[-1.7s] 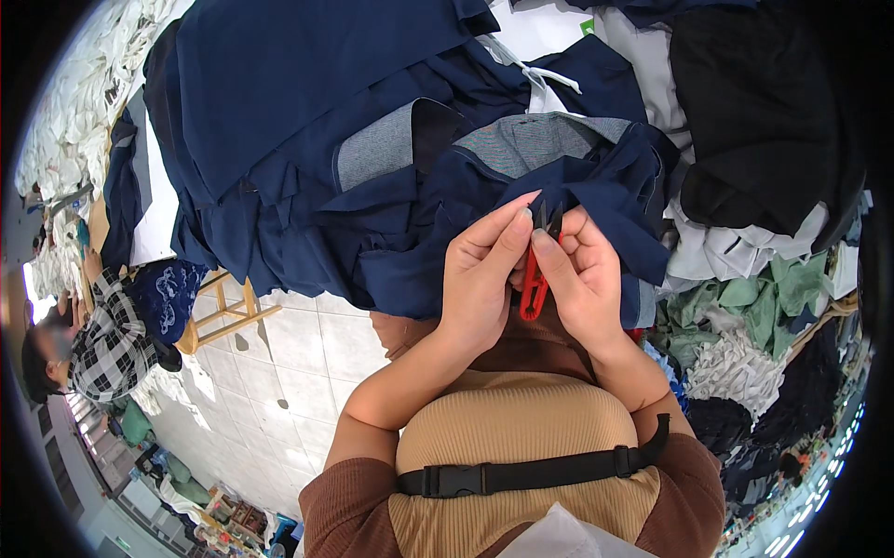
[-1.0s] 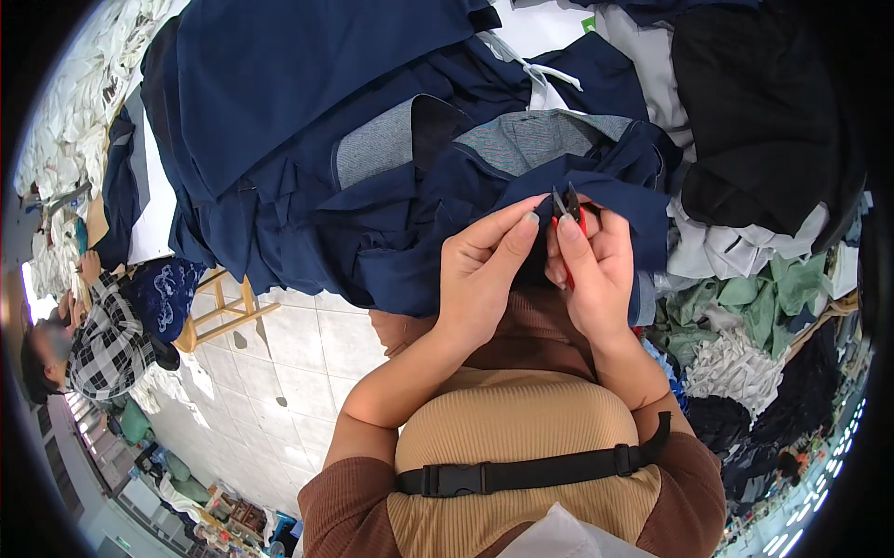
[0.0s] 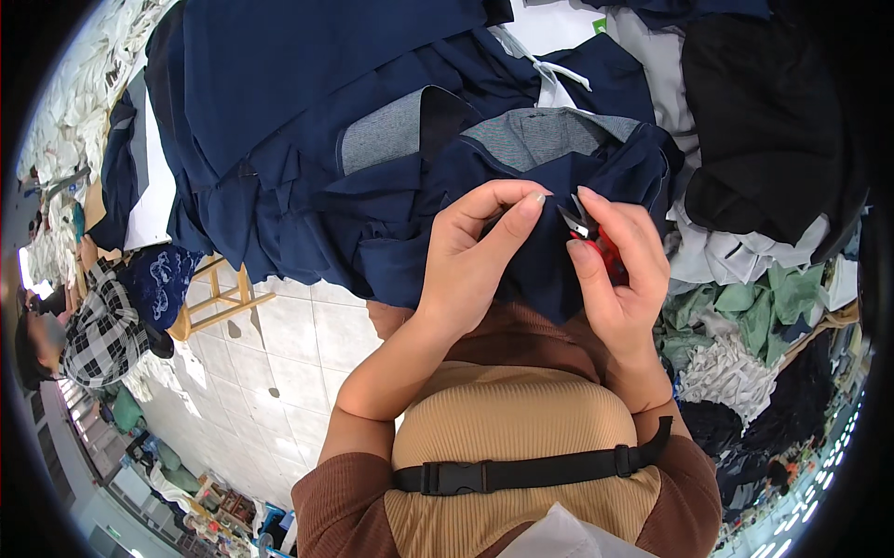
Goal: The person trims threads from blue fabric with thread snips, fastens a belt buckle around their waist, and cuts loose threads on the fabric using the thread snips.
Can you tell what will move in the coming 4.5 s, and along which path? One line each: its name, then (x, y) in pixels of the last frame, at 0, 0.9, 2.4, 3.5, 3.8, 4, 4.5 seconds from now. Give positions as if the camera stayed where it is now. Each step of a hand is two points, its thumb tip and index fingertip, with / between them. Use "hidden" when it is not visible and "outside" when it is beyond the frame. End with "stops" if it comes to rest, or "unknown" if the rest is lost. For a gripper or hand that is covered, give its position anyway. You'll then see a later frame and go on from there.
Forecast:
red thread snips: (592, 237) (592, 230) (605, 244) (602, 253) stops
left hand: (532, 201)/(543, 192) (544, 210)/(552, 205) (541, 206)/(552, 204) (550, 217)/(563, 217) (551, 220)/(559, 217) (552, 220)/(558, 218) (555, 223)/(558, 225)
right hand: (577, 241)/(588, 192) (589, 235)/(590, 202) (590, 245)/(595, 200) (586, 258)/(588, 208) stops

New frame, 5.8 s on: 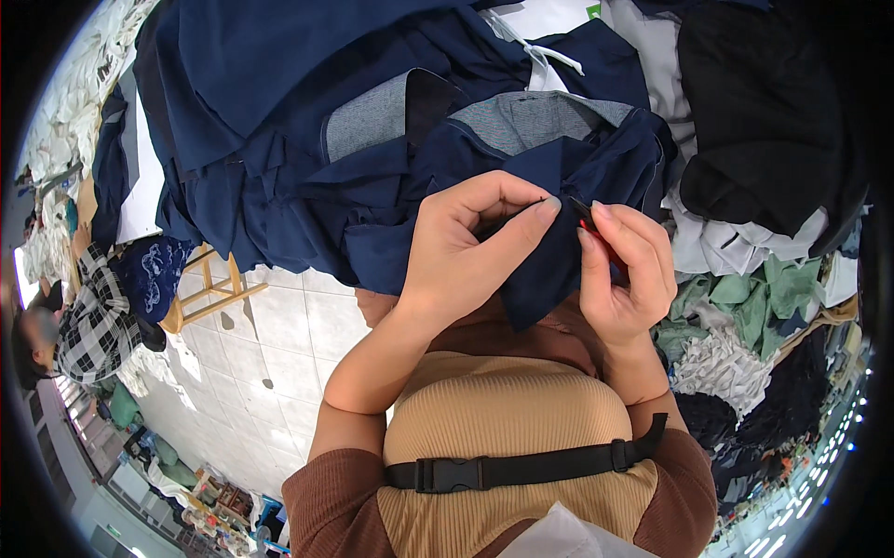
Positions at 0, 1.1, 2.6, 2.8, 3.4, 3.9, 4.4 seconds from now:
red thread snips: (596, 232) (600, 247) (597, 249) (596, 247) (593, 244) (617, 247) (602, 262)
right hand: (589, 226)/(601, 209) (592, 243)/(603, 212) (593, 249)/(601, 219) (592, 249)/(600, 218) (588, 242)/(597, 217) (600, 240)/(618, 212) (583, 233)/(580, 213)

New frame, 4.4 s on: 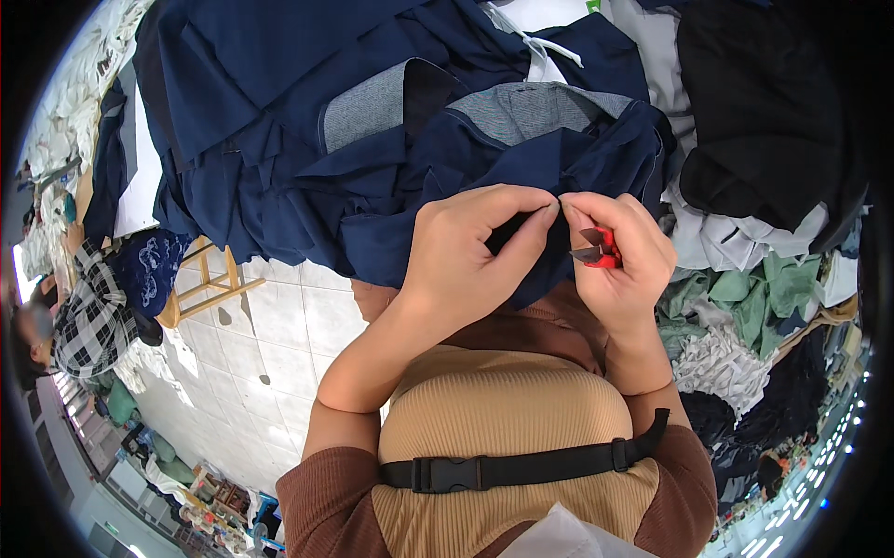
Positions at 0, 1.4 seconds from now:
red thread snips: (601, 250) (599, 201)
navy garment with gray waistband lining: (549, 174) (542, 158)
left hand: (542, 216)/(545, 199) (530, 183)/(535, 167)
right hand: (582, 221)/(578, 200) (581, 210)/(592, 159)

